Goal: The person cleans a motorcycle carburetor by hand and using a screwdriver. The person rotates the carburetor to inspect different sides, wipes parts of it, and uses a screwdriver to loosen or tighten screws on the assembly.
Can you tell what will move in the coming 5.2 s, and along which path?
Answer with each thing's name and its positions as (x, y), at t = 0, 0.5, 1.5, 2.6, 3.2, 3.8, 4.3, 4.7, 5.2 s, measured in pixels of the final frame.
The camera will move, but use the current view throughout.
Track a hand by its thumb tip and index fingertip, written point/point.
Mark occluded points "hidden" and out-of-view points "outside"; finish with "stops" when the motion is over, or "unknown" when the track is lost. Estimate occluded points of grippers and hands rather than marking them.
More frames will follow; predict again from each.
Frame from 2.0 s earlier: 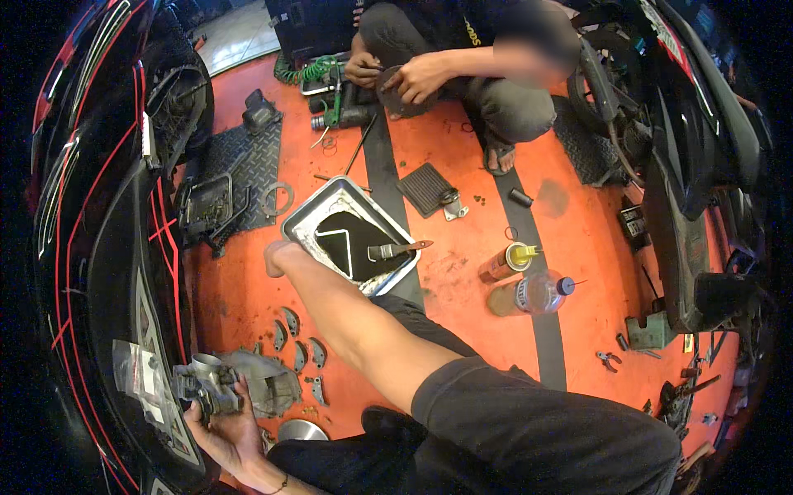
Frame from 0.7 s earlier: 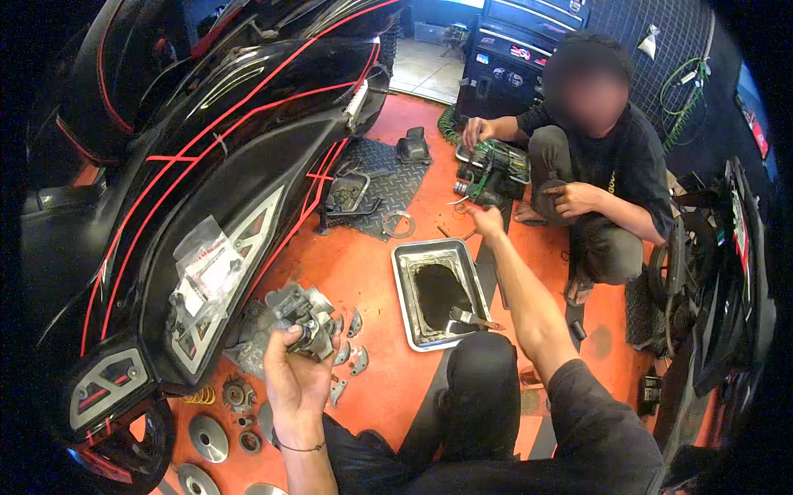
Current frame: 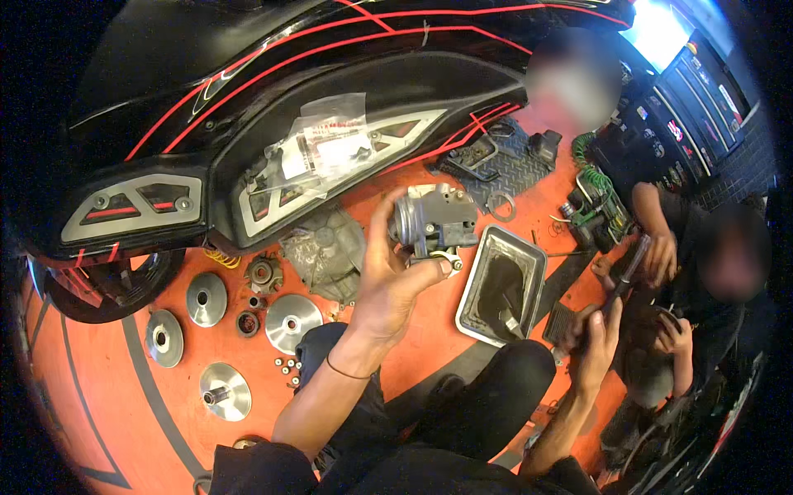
gray metal carburetor: (434, 223) (420, 222) (455, 250) (474, 263) (476, 256) (487, 256) (482, 255) (436, 227) (384, 224)
black-handled screwdriver: (623, 282) (490, 328) (555, 262) (543, 268) (539, 235) (563, 257) (557, 252) (527, 320) (478, 332)
left hand: (444, 268)/(407, 193) (429, 272)/(388, 175) (454, 270)/(446, 229) (471, 276)/(466, 263) (473, 271)/(471, 264) (479, 274)/(478, 253) (475, 271)/(472, 250) (452, 261)/(402, 197) (313, 238)/(356, 187)
right hand: (597, 310)/(598, 281) (499, 362)/(498, 319) (563, 282)/(572, 242) (584, 248)/(593, 227) (561, 219)/(569, 132) (556, 235)/(592, 158) (549, 263)/(585, 171) (557, 356)/(561, 325) (499, 382)/(503, 340)

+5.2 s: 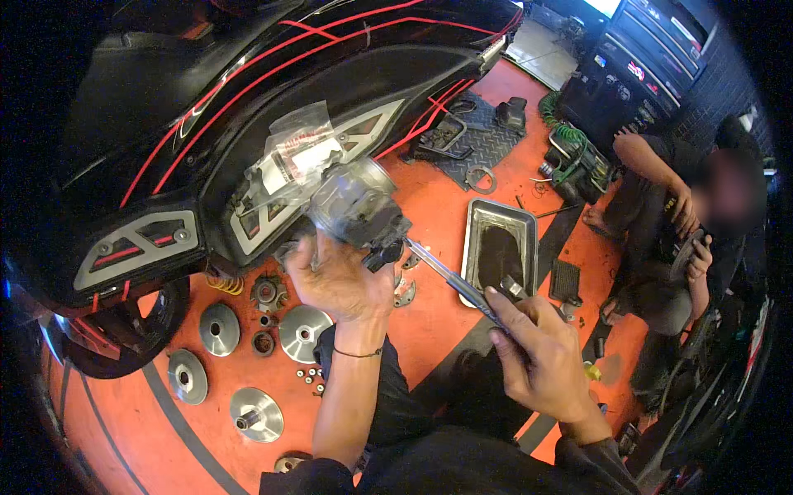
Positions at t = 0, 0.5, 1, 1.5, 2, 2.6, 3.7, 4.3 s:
gray metal carburetor: (359, 213) (335, 233) (347, 232) (352, 242) (356, 250) (389, 269) (388, 248) (333, 229)
black-handled screwdriver: (468, 292) (433, 304) (437, 303) (424, 308) (420, 315) (417, 335) (414, 323) (529, 217)
left hand: (299, 238)/(328, 186) (276, 228)/(326, 184) (304, 213)/(347, 182) (302, 227)/(344, 191) (306, 241)/(350, 200) (336, 272)/(384, 210) (346, 235)/(384, 195) (289, 221)/(317, 208)
right hand: (500, 336)/(492, 294) (471, 347)/(473, 305) (470, 335)/(469, 300) (455, 352)/(461, 306) (458, 336)/(445, 339) (456, 345)/(447, 378) (452, 319)/(452, 366) (523, 228)/(511, 235)

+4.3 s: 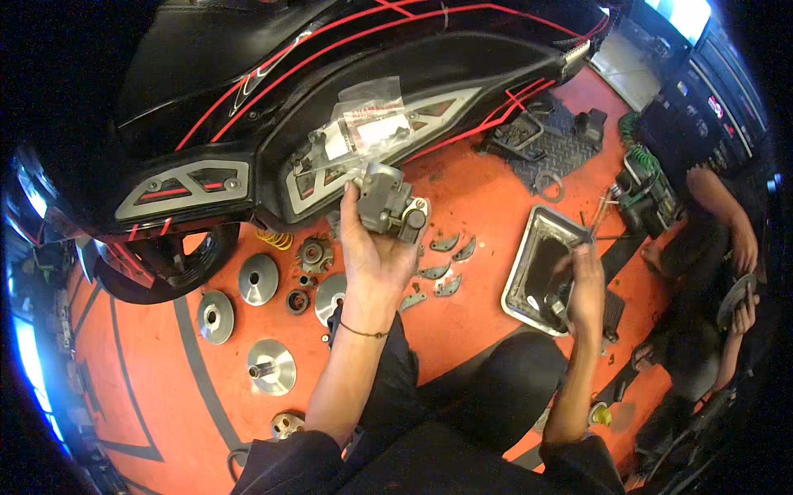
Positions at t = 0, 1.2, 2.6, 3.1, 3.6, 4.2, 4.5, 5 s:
gray metal carburetor: (389, 204) (410, 209) (402, 223) (414, 223) (419, 211) (463, 226) (487, 261) (492, 266)
black-handled screwdriver: (590, 238) (475, 323) stops
left hand: (347, 188)/(377, 180) (356, 199)/(418, 179) (338, 213)/(395, 186) (347, 208)/(408, 187) (364, 191)/(423, 182) (425, 221)/(449, 199) (450, 241)/(467, 220) (456, 240)/(469, 228)
right hand: (581, 248)/(568, 252) (419, 258)/(463, 186) (404, 266)/(448, 204) (418, 268)/(458, 209) (428, 263)/(457, 208) (495, 239)/(504, 191) (513, 266)/(529, 215) (522, 270)/(534, 214)

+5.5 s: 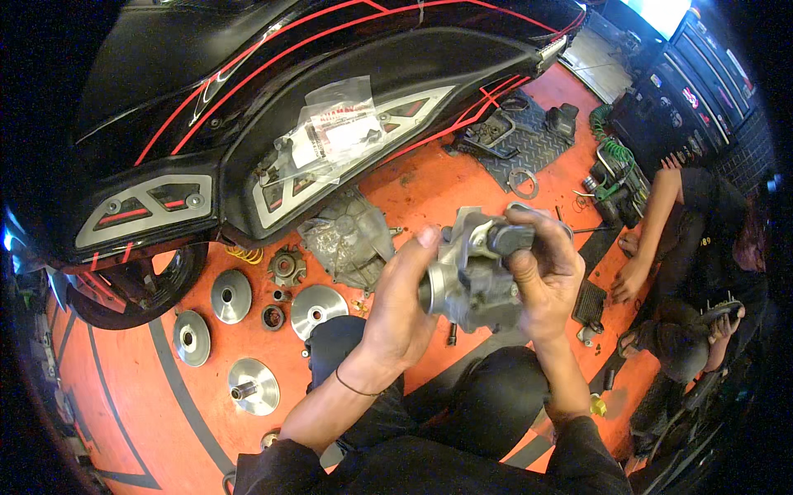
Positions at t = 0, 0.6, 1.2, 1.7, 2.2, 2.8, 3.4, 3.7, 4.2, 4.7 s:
gray metal carburetor: (476, 272) (447, 267) (406, 258) (383, 247) (392, 235) (410, 241) (436, 244) (442, 246) (457, 256) (475, 297)
black-handled screwdriver: (452, 333) (454, 332) (581, 274) (469, 324) (479, 323) (485, 318) (504, 288) (504, 291) (548, 200) (534, 230)
left hand: (431, 232)/(462, 237) (417, 221)/(457, 229) (362, 218)/(402, 207) (347, 217)/(367, 211) (367, 210)/(365, 203) (398, 214)/(388, 207) (421, 213)/(418, 222) (431, 216)/(417, 222) (435, 205)/(465, 228) (453, 231)/(492, 239)
right hand: (505, 265)/(508, 219) (461, 316)/(474, 310) (578, 304)/(565, 289) (485, 368)/(480, 332) (497, 356)/(487, 327) (496, 318)/(514, 368) (517, 305)/(532, 316) (520, 307)/(525, 312) (522, 228)/(519, 229) (498, 278)/(488, 231)

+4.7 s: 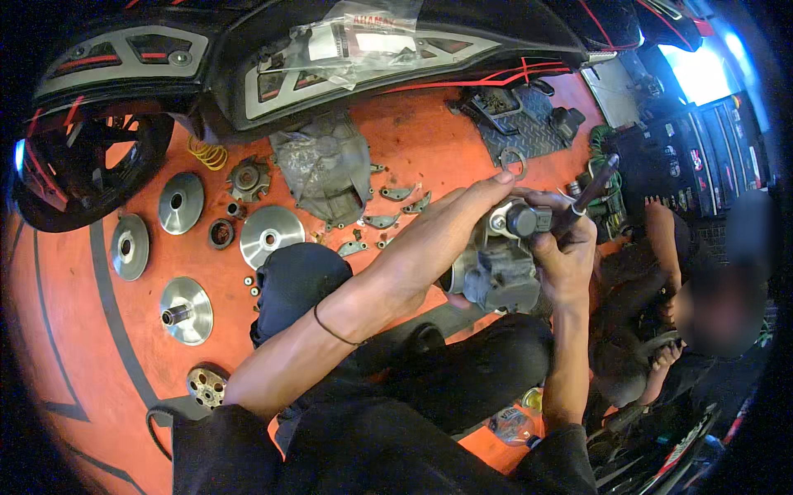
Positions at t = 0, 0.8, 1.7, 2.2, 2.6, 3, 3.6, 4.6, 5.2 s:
gray metal carburetor: (498, 257) (526, 279) (521, 284) (520, 283) (514, 280) (483, 272) (409, 177) (430, 187) (427, 187)
black-handled screwdriver: (580, 205) (622, 259) (616, 285) (624, 283) (617, 270) (552, 231) (559, 296) (464, 291) (475, 275)
left hand: (507, 175)/(532, 200) (544, 226)/(538, 230) (541, 231)/(535, 233) (542, 238)/(538, 238) (538, 221)/(539, 230) (499, 191)/(516, 219) (355, 126)/(416, 135) (406, 140)/(408, 132) (411, 138)/(408, 136)
right hand: (534, 243)/(523, 191) (570, 287)/(568, 229) (562, 286)/(569, 230) (563, 280)/(564, 232) (547, 277)/(551, 229) (509, 258)/(510, 213) (544, 349)/(532, 296) (481, 337)/(482, 293) (495, 331)/(499, 280)

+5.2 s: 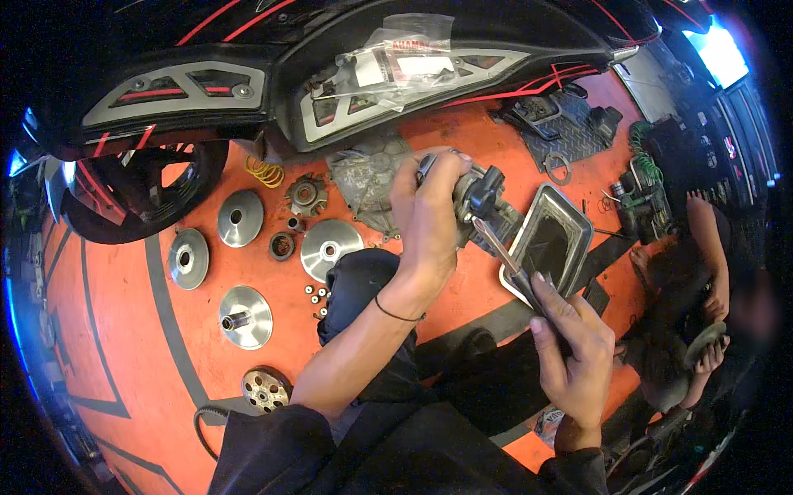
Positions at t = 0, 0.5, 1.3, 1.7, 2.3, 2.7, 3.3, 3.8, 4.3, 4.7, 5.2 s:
gray metal carburetor: (473, 198) (472, 198) (474, 195) (484, 210) (465, 219) (433, 215) (390, 214) (356, 186) (344, 189) (441, 215) (507, 243)
black-handled screwdriver: (518, 275) (506, 263) (527, 269) (562, 298) (548, 295) (519, 278) (462, 271) (534, 222) (529, 304) (567, 303) (567, 303)
left hand: (456, 157)/(454, 154) (456, 155)/(455, 164) (483, 168)/(454, 161) (494, 191)/(474, 183) (475, 193)/(455, 195) (442, 187)/(417, 181) (392, 181)/(381, 182) (321, 155)/(333, 138) (356, 184)/(340, 147) (391, 172)/(459, 172) (485, 177)/(527, 196)
right hand: (536, 325)/(538, 278) (536, 319)/(539, 273) (563, 323)/(556, 276) (557, 325)/(555, 315) (516, 303)/(530, 315) (492, 290)/(503, 302) (461, 281)/(470, 293) (533, 235)/(515, 251) (479, 312)/(485, 301) (542, 302)/(526, 307) (608, 314)/(604, 307)

